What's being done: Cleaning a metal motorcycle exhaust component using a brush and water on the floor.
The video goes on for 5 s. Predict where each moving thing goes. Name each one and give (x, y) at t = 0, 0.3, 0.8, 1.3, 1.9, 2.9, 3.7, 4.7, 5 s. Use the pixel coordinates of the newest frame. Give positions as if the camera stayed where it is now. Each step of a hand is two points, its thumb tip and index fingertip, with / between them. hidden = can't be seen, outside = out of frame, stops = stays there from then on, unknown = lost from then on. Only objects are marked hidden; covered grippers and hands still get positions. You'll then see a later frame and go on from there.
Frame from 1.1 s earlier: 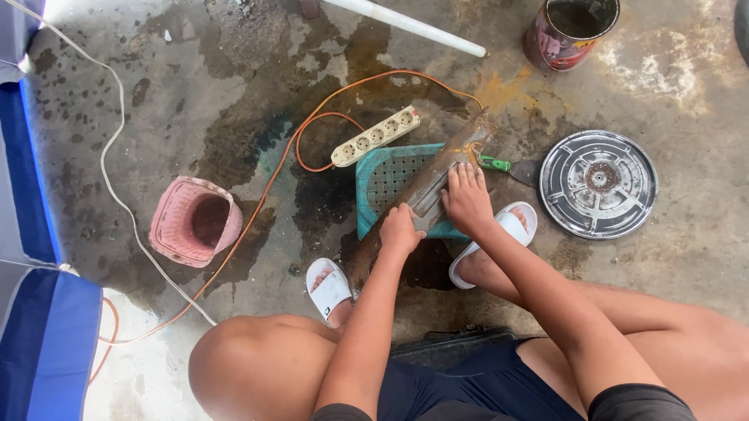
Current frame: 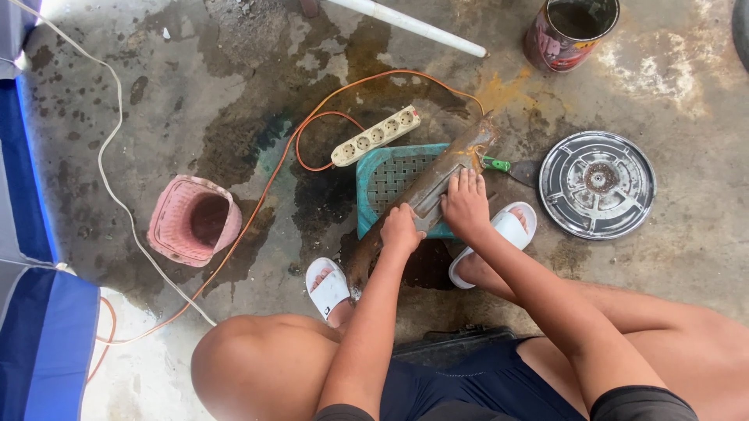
left hand: (423, 236)/(410, 221) (423, 237)/(410, 221) (423, 237)/(410, 221) (424, 236)/(410, 221) (424, 236)/(412, 219) (420, 232)/(403, 191) (417, 237)/(401, 195) stops
right hand: (442, 198)/(457, 173) (443, 200)/(456, 174) (439, 205)/(447, 178) (439, 195)/(451, 169) (436, 201)/(448, 172) (428, 215)/(428, 191) (431, 212)/(429, 194) (426, 216)/(424, 207) (431, 210)/(425, 199)

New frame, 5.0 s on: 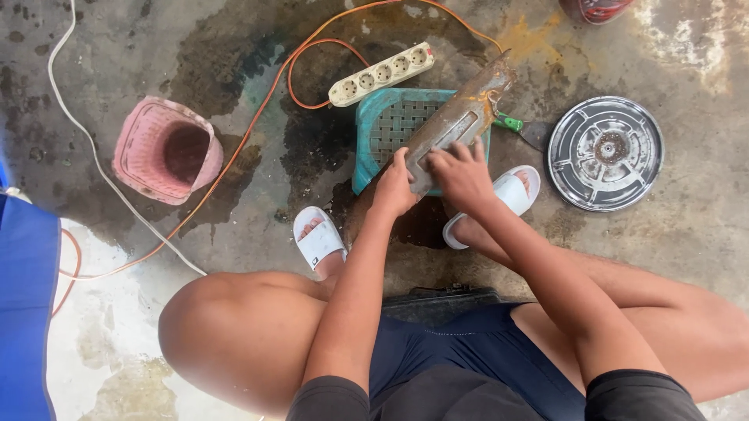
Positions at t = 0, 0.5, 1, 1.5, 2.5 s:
rusty metal motorcycle exhaust: (431, 145) (433, 145) (433, 143) (437, 139) (409, 153)
left hand: (417, 198)/(404, 151) (417, 197)/(405, 151) (416, 197)/(404, 150) (415, 196)/(403, 151) (425, 199)/(395, 166)
right hand: (435, 168)/(429, 155) (434, 170)/(428, 159) (430, 192)/(423, 170) (433, 167)/(436, 151) (449, 152)/(449, 153)

